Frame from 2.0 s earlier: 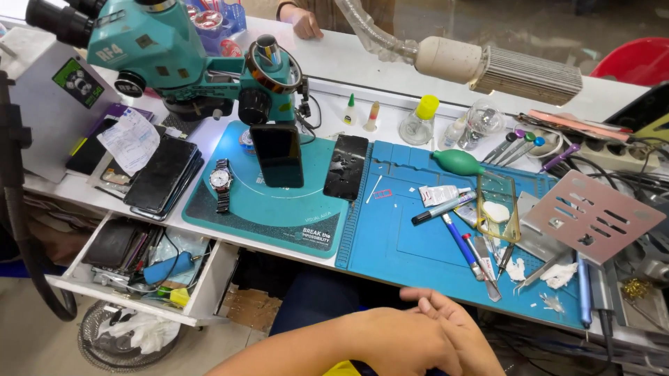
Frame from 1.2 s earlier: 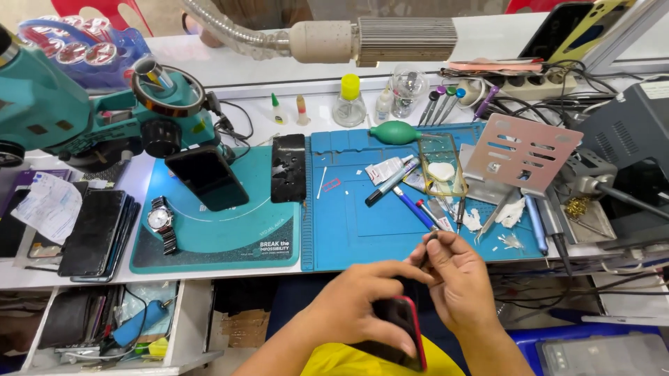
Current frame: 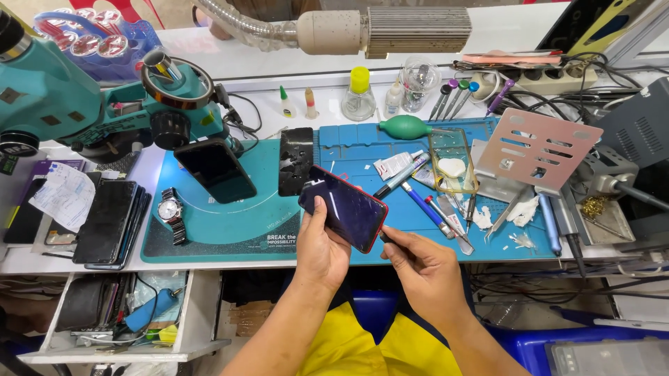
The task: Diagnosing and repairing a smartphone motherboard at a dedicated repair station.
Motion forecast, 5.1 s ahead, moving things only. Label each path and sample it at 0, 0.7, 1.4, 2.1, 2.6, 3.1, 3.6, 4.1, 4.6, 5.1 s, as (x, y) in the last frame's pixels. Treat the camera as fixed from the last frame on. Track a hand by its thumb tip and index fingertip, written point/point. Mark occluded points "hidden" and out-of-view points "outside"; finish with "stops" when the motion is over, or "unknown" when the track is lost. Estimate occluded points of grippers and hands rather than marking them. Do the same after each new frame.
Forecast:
red smartphone: (344, 209) (344, 202) (373, 195) (382, 193) stops
black charging cable: (385, 237) (387, 241) (398, 243) (394, 244) (394, 243) (394, 243) (394, 245) (397, 246) stops
left hand: (317, 196)/(329, 182) (321, 192)/(316, 172) (346, 187)/(358, 173) (358, 193)/(366, 179) stops
right hand: (388, 249)/(382, 229) (394, 247)/(381, 226) (406, 205)/(383, 203) (412, 208)/(392, 200) stops

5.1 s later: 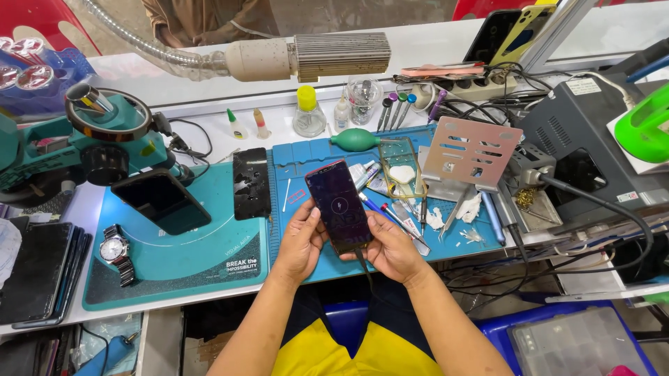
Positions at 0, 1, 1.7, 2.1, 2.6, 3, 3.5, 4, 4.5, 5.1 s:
red smartphone: (339, 207) (339, 207) (340, 207) (339, 206) (340, 207) (340, 207) (339, 206) (336, 208) (295, 240) (267, 247)
black charging cable: (361, 256) (361, 256) (361, 256) (361, 256) (362, 257) (361, 256) (360, 255) (357, 259) (352, 276) (336, 299)
left hand: (316, 211)/(321, 194) (317, 210)/(322, 194) (318, 211)/(323, 195) (317, 211)/(322, 194) (317, 211)/(322, 195) (317, 211)/(322, 194) (317, 211)/(323, 194) (322, 216)/(320, 196) (269, 234)/(296, 195) (223, 250)/(265, 205)
right hand: (370, 217)/(351, 213) (370, 218)/(351, 214) (371, 218)/(352, 214) (370, 218)/(353, 214) (371, 218)/(352, 214) (371, 217)/(352, 213) (370, 217)/(352, 213) (362, 227)/(348, 218) (338, 284)/(343, 273) (327, 303)/(323, 287)

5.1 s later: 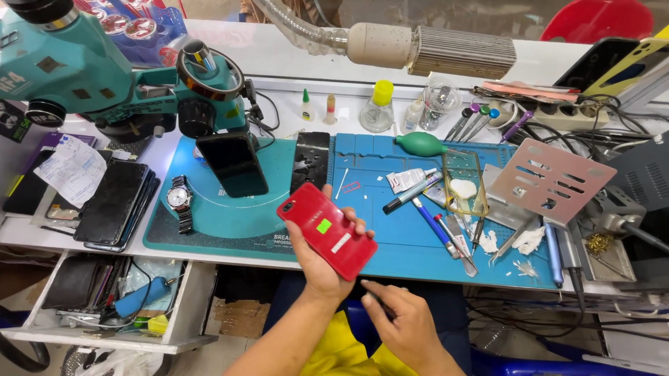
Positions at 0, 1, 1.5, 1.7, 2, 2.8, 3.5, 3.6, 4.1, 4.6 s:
red smartphone: (327, 231) (370, 220) (398, 234) stops
black charging cable: (376, 298) (355, 296) stops
small red SIM tray: hidden (392, 173) (429, 227) (432, 227) hidden hidden (437, 218) (437, 215) (430, 226) (427, 221)
left hand: (288, 224)/(332, 190) (362, 238)/(358, 213) (387, 238)/(391, 228) stops
right hand: (369, 300)/(365, 283) (395, 178)/(396, 174) (437, 222)/(426, 226) (440, 221)/(428, 226) (440, 222)/(425, 229) (439, 228)/(424, 230) (443, 221)/(439, 219) (446, 222)/(444, 216) (440, 225)/(432, 236) (438, 218)/(425, 225)

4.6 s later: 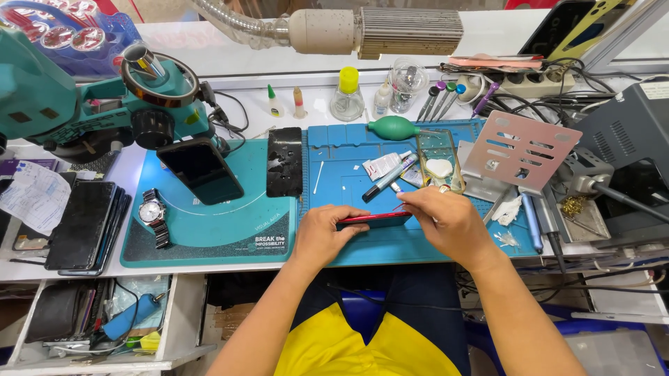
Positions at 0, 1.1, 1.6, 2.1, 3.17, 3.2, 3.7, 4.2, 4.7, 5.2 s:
red smartphone: (374, 219) (374, 218) (372, 218) (375, 217) (558, 159) (556, 158) (553, 157) (548, 146) stops
white smartphone with red RCB sticker: (80, 226) (80, 226) (80, 226) (80, 226) (80, 226) (80, 226) (80, 226) (80, 226) (80, 215) (59, 244)
left hand: (366, 227)/(367, 215) (366, 227)/(367, 214) (366, 228)/(367, 215) (367, 226)/(367, 214) (377, 332)/(384, 319) (375, 334)/(381, 319) (368, 327)/(379, 304) (265, 310)/(270, 304) (106, 233)/(69, 230) (54, 259)/(39, 236)
right hand: (411, 202)/(399, 210) (416, 205)/(406, 214) (407, 209)/(397, 209) (397, 232)/(398, 211) (581, 149)/(606, 119) (581, 148)/(604, 117) (562, 177)/(562, 184) (382, 301)/(378, 297) (382, 294)/(377, 290) (381, 294)/(377, 289)

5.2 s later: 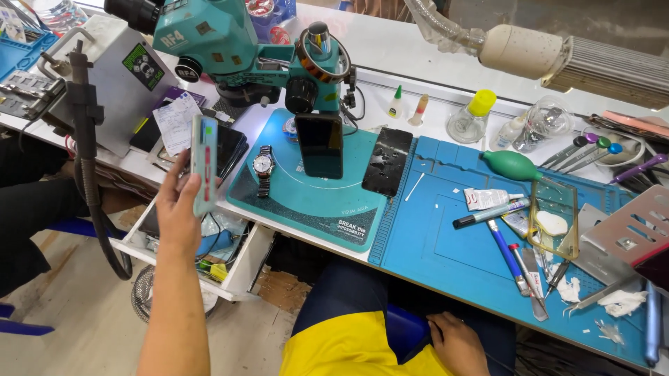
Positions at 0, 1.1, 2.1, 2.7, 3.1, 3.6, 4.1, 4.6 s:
white smartphone with red RCB sticker: (205, 165) (442, 207) (454, 216) (456, 217) (455, 214) (456, 213) (458, 213) (456, 223)
left hand: (200, 176)/(193, 154) (417, 198)/(453, 197) (428, 213)/(443, 203) (434, 214)/(450, 207) (427, 208)/(447, 205) (427, 208)/(448, 204) (434, 204)/(457, 199) (423, 207)/(467, 226)
right hand: (431, 323)/(427, 317) (299, 365)/(277, 354) (482, 259)/(476, 249) (485, 259)/(479, 248) (488, 261)/(476, 242) (489, 262)/(483, 238) (488, 260)/(484, 235) (490, 256)/(481, 235)

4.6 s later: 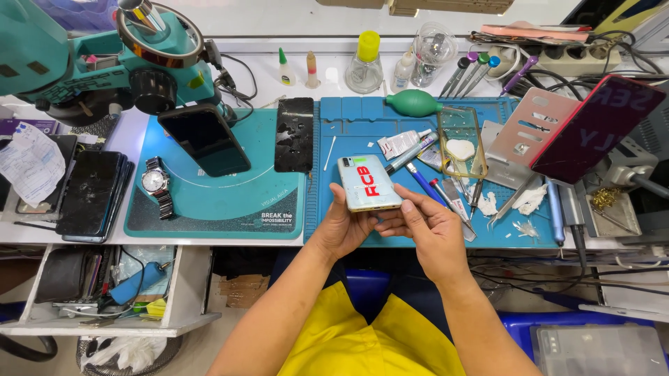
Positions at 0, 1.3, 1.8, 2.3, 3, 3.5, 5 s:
white smartphone with red RCB sticker: (368, 183) (363, 174) (364, 175) (362, 174) (351, 178) (356, 180) (360, 177)
left hand: (331, 178)/(381, 181) (363, 179)/(368, 164) (354, 175)/(367, 163) (357, 179)/(364, 167) (341, 177)/(356, 161) (358, 181)/(345, 157) (369, 172)/(346, 161)
right hand: (407, 205)/(395, 186) (403, 211)/(405, 190) (397, 214)/(398, 192) (400, 214)/(400, 196) (382, 218)/(379, 203) (394, 208)/(388, 195) (403, 203)/(397, 185)

